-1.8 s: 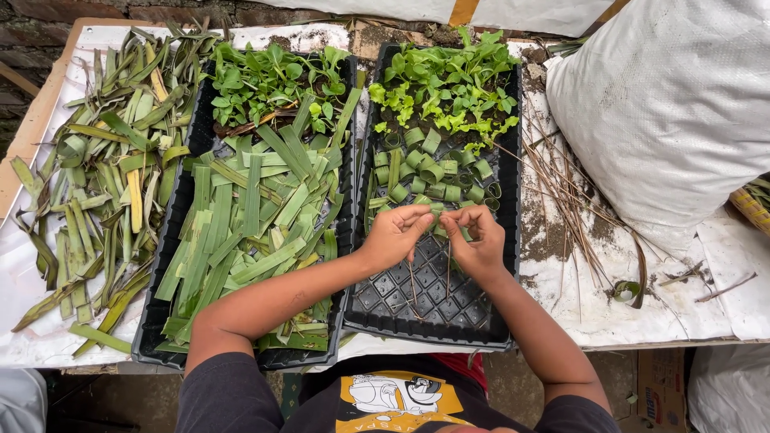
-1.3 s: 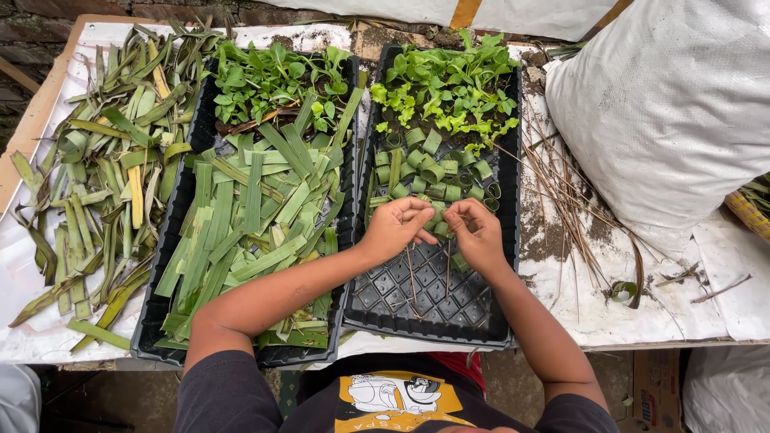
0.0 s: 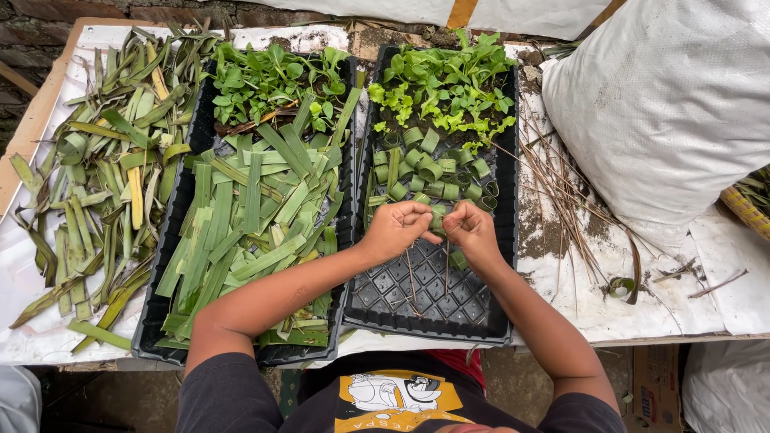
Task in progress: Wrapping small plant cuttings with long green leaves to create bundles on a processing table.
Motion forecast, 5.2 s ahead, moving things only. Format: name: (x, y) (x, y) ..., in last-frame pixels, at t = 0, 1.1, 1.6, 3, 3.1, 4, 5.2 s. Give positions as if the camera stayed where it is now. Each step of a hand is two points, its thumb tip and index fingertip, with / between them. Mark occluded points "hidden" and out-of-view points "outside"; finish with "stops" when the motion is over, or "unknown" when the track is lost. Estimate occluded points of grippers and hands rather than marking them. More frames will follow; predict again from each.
right hand: (443, 214)/(448, 221) (439, 217)/(446, 226) (441, 209)/(442, 210) (449, 209)/(459, 197) (450, 209)/(461, 196) (439, 216)/(460, 204) (444, 210)/(442, 207)

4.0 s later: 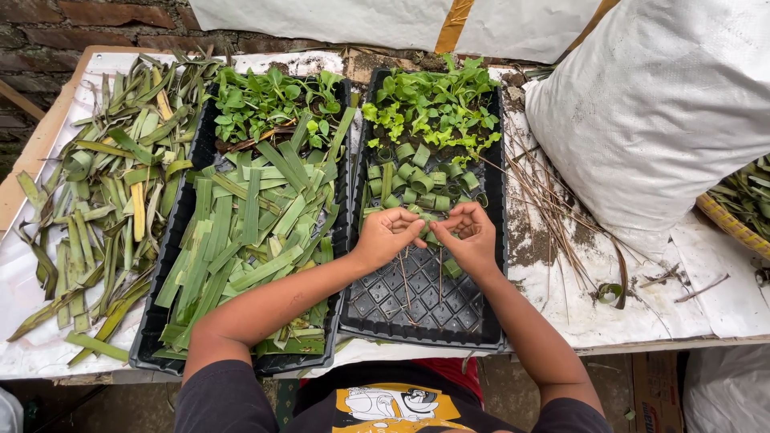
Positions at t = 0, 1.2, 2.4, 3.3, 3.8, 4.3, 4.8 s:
left hand: (423, 224)/(424, 218) (420, 215)/(426, 210) (421, 216)/(428, 214) (425, 226)/(431, 217) (424, 222)/(430, 207) (300, 251)/(276, 215) (274, 195)/(288, 164)
right hand: (432, 225)/(452, 213) (437, 218)/(435, 216) (440, 217)/(436, 213) (437, 220)/(477, 235) (443, 216)/(478, 230) (448, 211)/(476, 231) (444, 213)/(471, 232)

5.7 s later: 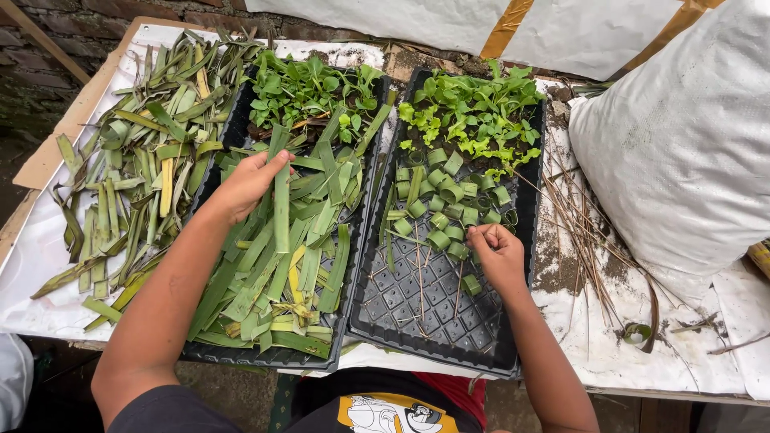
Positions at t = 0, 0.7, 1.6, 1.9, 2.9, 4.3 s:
long green leaf strip: (282, 198) (258, 147) hidden hidden hidden hidden
left hand: (284, 150)/(292, 161) (289, 174)/(274, 150) (308, 193)/(297, 182) (321, 205)/(313, 201) (444, 233)/(458, 239) (436, 214)/(444, 213)
right hand: (471, 229)/(492, 253) (470, 229)/(490, 253) (470, 233)/(491, 255) (469, 234)/(490, 256) (478, 198)/(492, 231) (460, 223)/(494, 230)

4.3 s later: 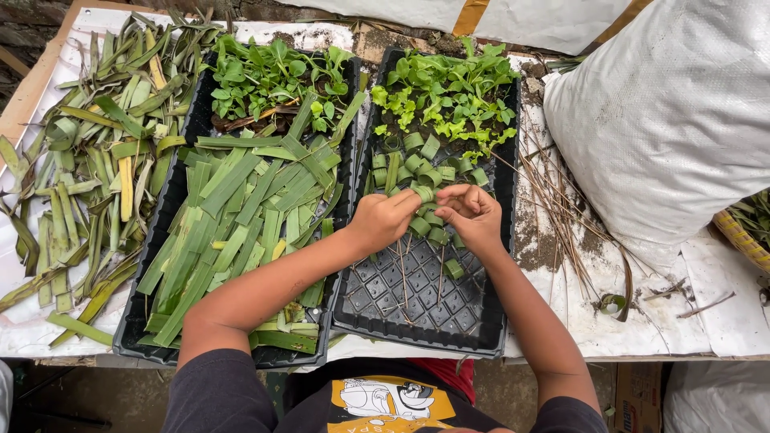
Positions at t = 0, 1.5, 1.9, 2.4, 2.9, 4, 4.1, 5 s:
left hand: (414, 201)/(423, 199) (414, 218)/(420, 219) (415, 217)/(420, 218) (418, 218)/(423, 217) (411, 197)/(403, 199) (261, 225)/(245, 199) (294, 254)/(266, 226) (269, 263)/(264, 222)
right hand: (439, 209)/(474, 214) (424, 200)/(458, 209) (426, 203)/(462, 211) (432, 196)/(464, 208) (449, 187)/(471, 206) (442, 187)/(465, 208) stops

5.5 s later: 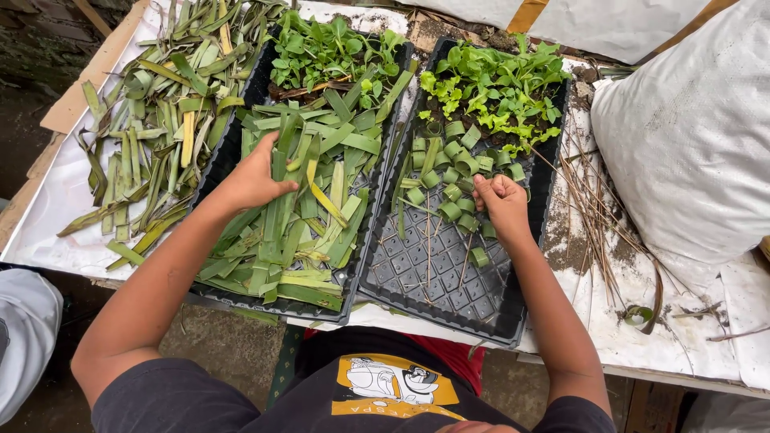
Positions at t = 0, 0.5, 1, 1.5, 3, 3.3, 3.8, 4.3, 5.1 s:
handful of green leaf strips: hidden hidden hidden (268, 213) (293, 167) (291, 154) (276, 156) hidden hidden
left hand: (289, 182)/(278, 136) (351, 200)/(323, 183) (331, 170)/(337, 159) (293, 145)/(281, 129) (295, 146)/(292, 145) (303, 155)/(297, 132) (332, 197)/(322, 175) (308, 171)/(305, 142) (284, 147)/(300, 118)

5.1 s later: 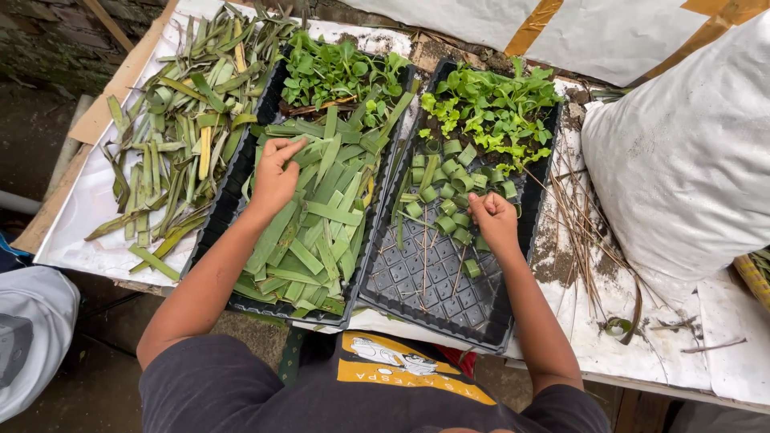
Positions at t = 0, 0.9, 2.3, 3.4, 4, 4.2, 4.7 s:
green leaf strip: (286, 162) (443, 204) (461, 183) (466, 202) (469, 206) (469, 206) (465, 198)
left hand: (291, 165)/(306, 139) (447, 207)/(449, 163) (464, 190)/(479, 170) (456, 204)/(466, 203) (461, 208)/(459, 211) (457, 213)/(459, 215) (460, 209)/(456, 206)
right hand: (473, 195)/(492, 217) (461, 193)/(480, 218) (456, 205)/(492, 226) (482, 195)/(502, 216) (482, 193)/(507, 216) (474, 194)/(501, 217) (474, 193)/(491, 218)

